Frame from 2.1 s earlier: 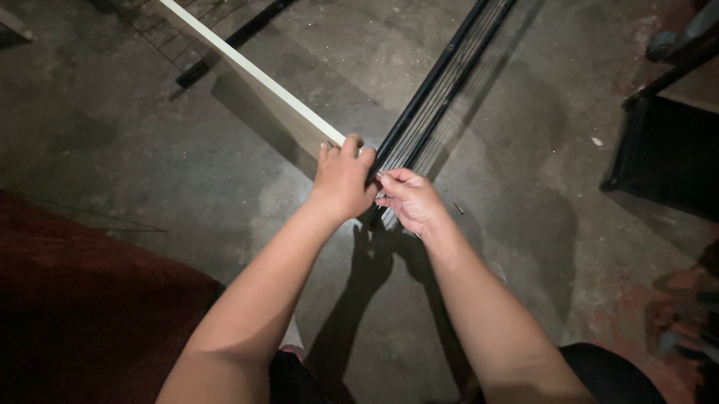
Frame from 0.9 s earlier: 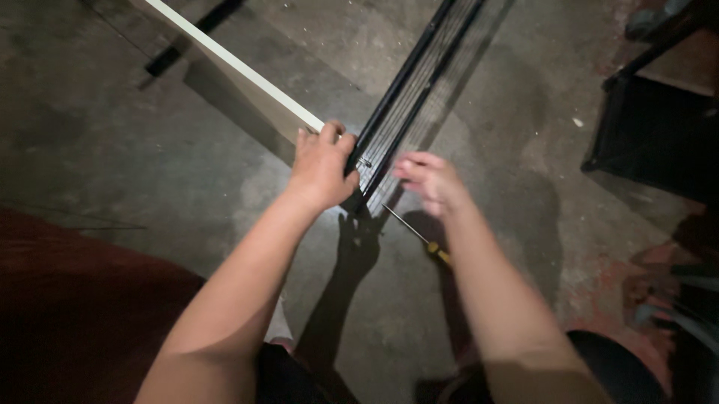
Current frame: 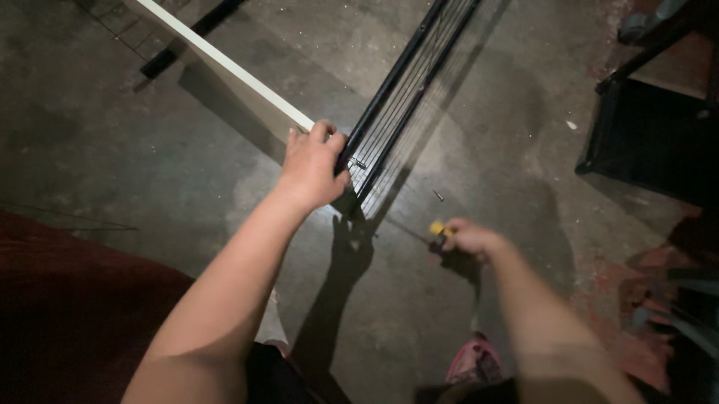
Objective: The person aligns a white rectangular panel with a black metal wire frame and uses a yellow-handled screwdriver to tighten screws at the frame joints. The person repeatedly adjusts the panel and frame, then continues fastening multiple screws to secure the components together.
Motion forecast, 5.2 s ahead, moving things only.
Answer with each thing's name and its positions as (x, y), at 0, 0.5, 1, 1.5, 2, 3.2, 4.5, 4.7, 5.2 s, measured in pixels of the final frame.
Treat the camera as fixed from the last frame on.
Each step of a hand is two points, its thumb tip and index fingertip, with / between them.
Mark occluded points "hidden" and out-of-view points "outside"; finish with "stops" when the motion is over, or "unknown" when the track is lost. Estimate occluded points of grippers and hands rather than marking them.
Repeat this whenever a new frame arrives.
yellow-handled screwdriver: (436, 229) (452, 206) (448, 221) (449, 221) (456, 174) (458, 235) (461, 232) (462, 232) (467, 230)
white rectangular panel: (247, 91) (255, 98) (259, 100) (261, 98) (254, 92) (251, 86) (260, 90) stops
black metal wire frame: (412, 74) (423, 73) (426, 74) (426, 80) (419, 78) (448, 62) (457, 63) stops
small metal screw: (355, 162) (355, 162) (355, 162) (355, 162) (355, 162) (372, 166) stops
right hand: (446, 248)/(441, 236) (477, 234)/(470, 212) (460, 245)/(458, 233) (461, 245)/(460, 228) (465, 201)/(458, 191) (458, 257)/(458, 228) (457, 256)/(456, 226) (458, 257)/(456, 225) (461, 252)/(459, 221)

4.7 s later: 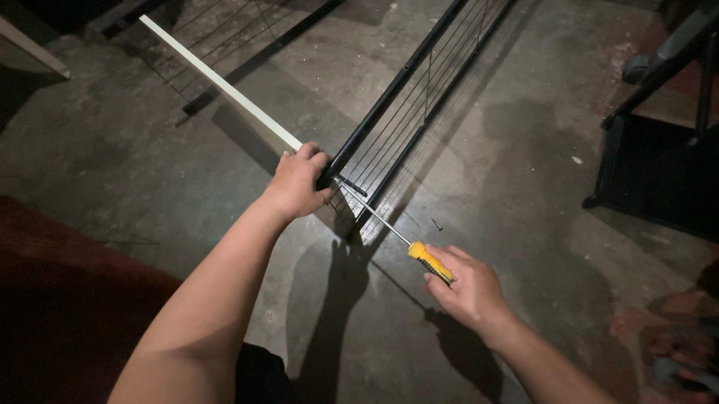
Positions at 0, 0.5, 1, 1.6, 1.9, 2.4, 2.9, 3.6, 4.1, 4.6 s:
right hand: (427, 278)/(428, 246) (430, 273)/(429, 242) (430, 291)/(440, 268) (435, 264)/(428, 258) (435, 257)/(427, 255) (439, 259)/(440, 240) (430, 282)/(429, 261) (429, 274)/(426, 265) (433, 263)/(430, 250) (426, 285)/(428, 259)

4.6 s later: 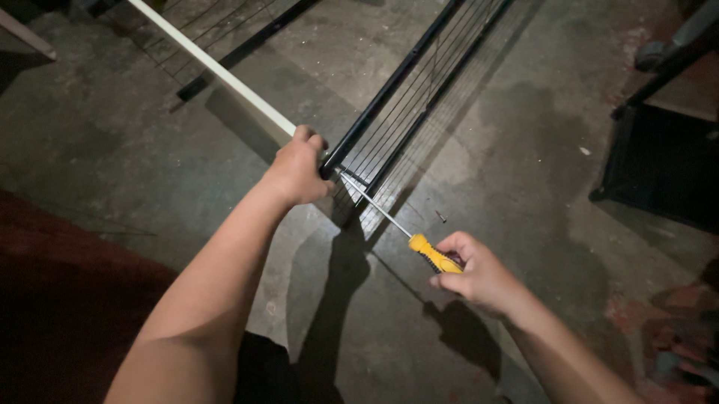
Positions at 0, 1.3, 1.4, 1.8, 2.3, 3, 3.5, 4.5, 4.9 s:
yellow-handled screwdriver: (411, 237) (413, 233) (415, 233) (413, 232) (422, 226) (418, 232) (419, 227) (413, 232) (413, 232)
right hand: (431, 278)/(433, 252) (438, 264)/(442, 250) (435, 274)/(444, 251) (448, 250)/(444, 249) (448, 256)/(453, 240) (439, 258)/(441, 244) (441, 257)/(447, 240) (431, 276)/(441, 252) (446, 251)/(442, 249)

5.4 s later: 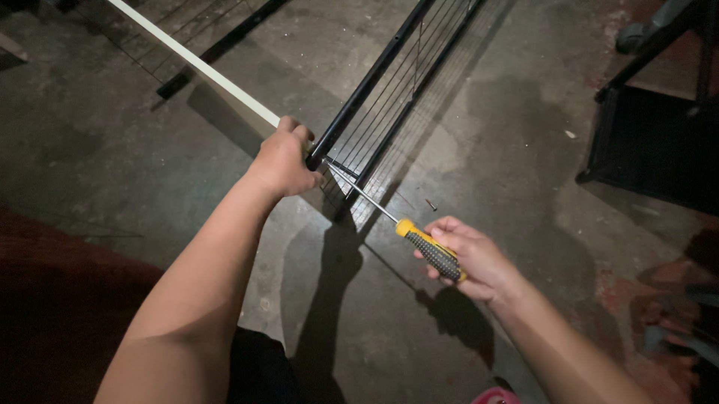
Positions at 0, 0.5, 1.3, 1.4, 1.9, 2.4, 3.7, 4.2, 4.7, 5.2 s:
yellow-handled screwdriver: (398, 222) (406, 216) (404, 220) (403, 219) (405, 218) (465, 209) (471, 223) stops
white rectangular panel: (225, 94) (223, 95) (225, 97) (224, 97) (228, 99) (234, 102) (237, 126) (244, 126) stops
black metal wire frame: (415, 65) (415, 64) (417, 67) (413, 65) (411, 70) (403, 80) (388, 103) (392, 107) (383, 106) (394, 109)
left hand: (317, 179)/(310, 137) (318, 180)/(311, 141) (317, 179)/(310, 144) (318, 178)/(311, 144) (318, 181)/(311, 144) (318, 176)/(313, 139) (300, 154)/(306, 127) (292, 142)/(293, 130) stops
right hand: (436, 232)/(428, 235) (431, 244)/(431, 224) (434, 236)/(427, 232) (431, 236)/(424, 229) (426, 255)/(427, 229) (470, 231)/(481, 219) (349, 232)/(346, 231) (354, 228)/(355, 228) (339, 224)/(356, 220) (343, 224)/(369, 217)

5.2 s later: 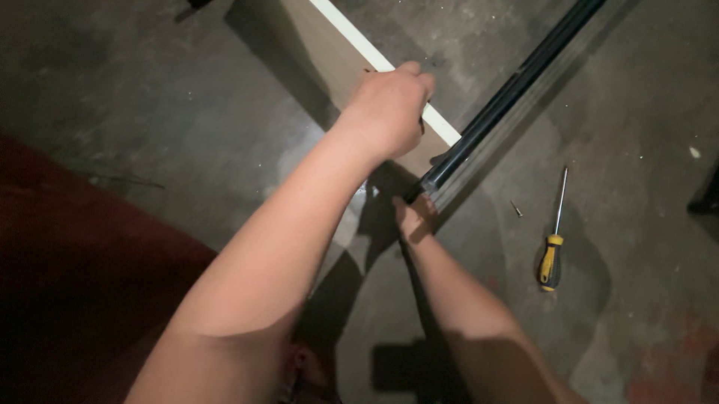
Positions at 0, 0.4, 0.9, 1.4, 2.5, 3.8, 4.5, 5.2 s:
white rectangular panel: (348, 70) (348, 63) (359, 61) (363, 65) (338, 67) (373, 103) stops
small metal screw: (517, 209) (517, 209) (517, 209) (519, 209) (473, 187) (432, 204) hidden hidden
left hand: (410, 120)/(419, 103) (410, 122)/(417, 94) (398, 111)/(419, 67) (394, 121)/(417, 70) (409, 108)/(429, 88) (418, 208)/(408, 197) (421, 209)/(416, 195) (421, 210)/(418, 190)
right hand: (394, 197)/(421, 193) (392, 204)/(403, 193) (464, 205)/(473, 199) (510, 212)/(517, 210) (484, 178)/(481, 178) (437, 200)/(432, 201) stops

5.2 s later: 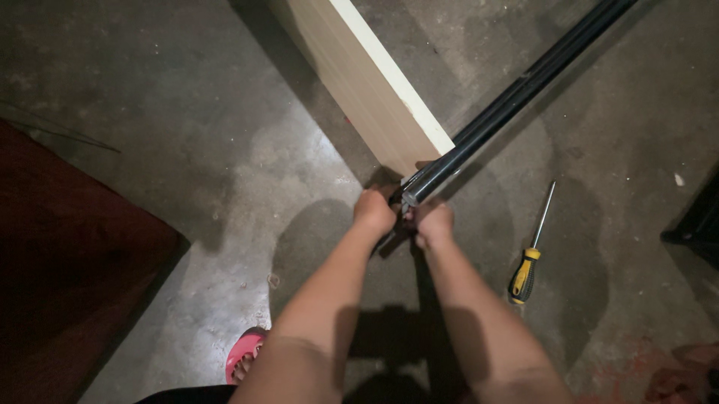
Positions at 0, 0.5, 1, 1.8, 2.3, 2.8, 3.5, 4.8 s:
white rectangular panel: (359, 85) (357, 84) (358, 83) (349, 74) (330, 63) (314, 55) (317, 60) (311, 62)
black metal wire frame: (524, 92) (522, 93) (523, 92) (503, 100) (478, 86) (454, 89) stops
left hand: (398, 207)/(398, 185) (395, 208)/(399, 188) (397, 210)/(398, 185) (393, 207)/(390, 193) (384, 204)/(382, 187) (388, 206)/(386, 188) stops
right hand: (418, 202)/(411, 200) (409, 193)/(403, 199) (410, 195)/(412, 189) (409, 197)/(408, 198) (396, 191)/(402, 192) (392, 191)/(398, 193) (392, 185)/(397, 192) (391, 187)/(390, 189)

